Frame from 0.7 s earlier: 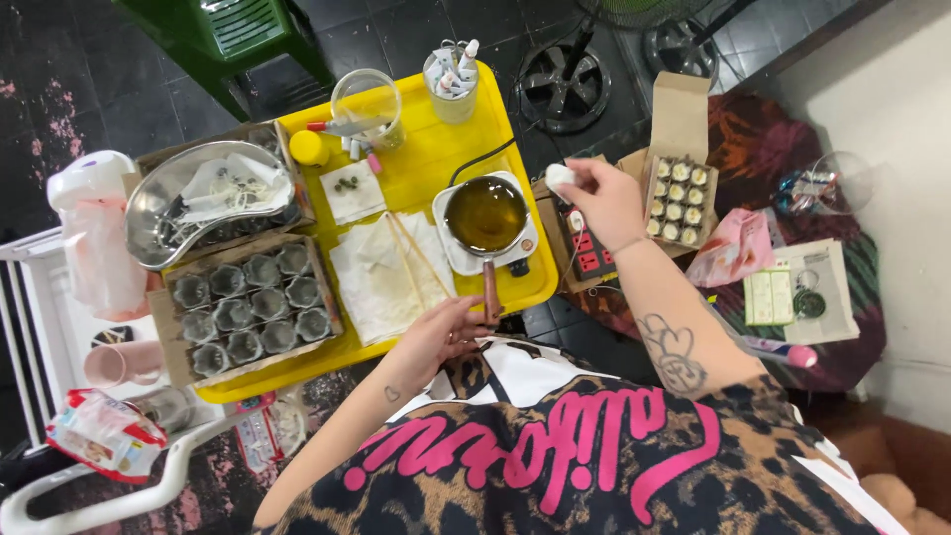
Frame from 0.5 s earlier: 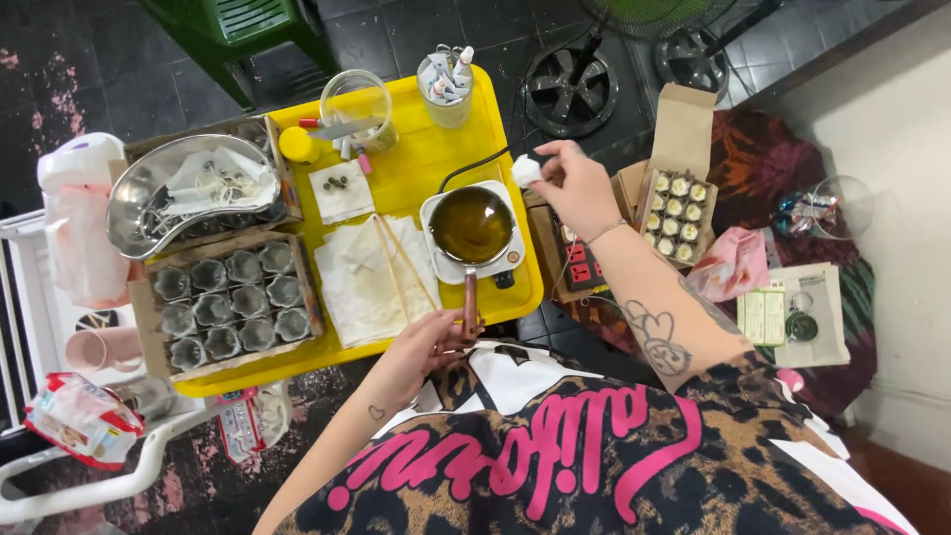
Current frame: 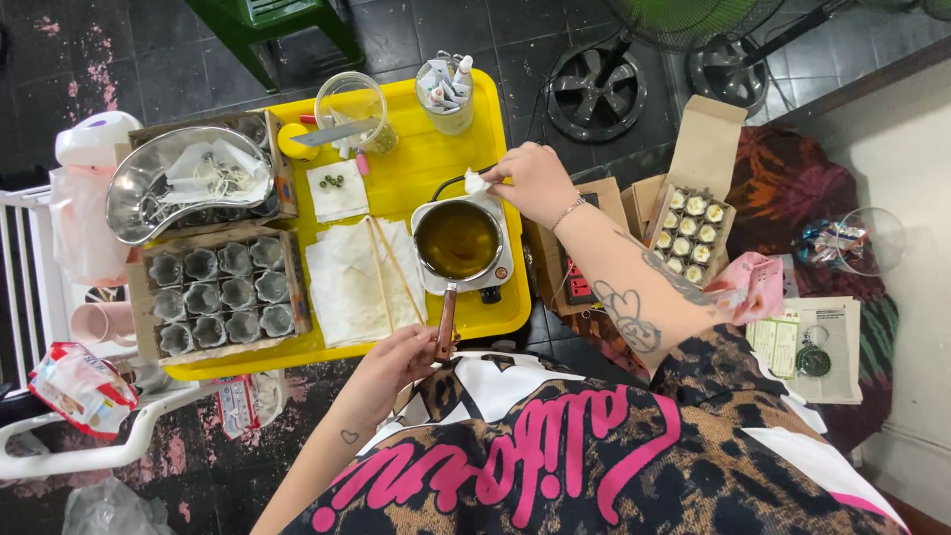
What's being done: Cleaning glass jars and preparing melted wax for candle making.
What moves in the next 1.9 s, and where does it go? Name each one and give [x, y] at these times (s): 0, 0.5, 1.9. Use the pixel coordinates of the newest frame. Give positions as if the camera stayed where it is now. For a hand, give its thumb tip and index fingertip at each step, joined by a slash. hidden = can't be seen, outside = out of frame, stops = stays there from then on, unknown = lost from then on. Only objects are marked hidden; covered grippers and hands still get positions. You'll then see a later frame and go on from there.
crumpled white tissue: [475, 183] [488, 194] [502, 294]
right hand: [490, 191]/[489, 183] [507, 209]/[501, 206] [495, 311]/[492, 300]

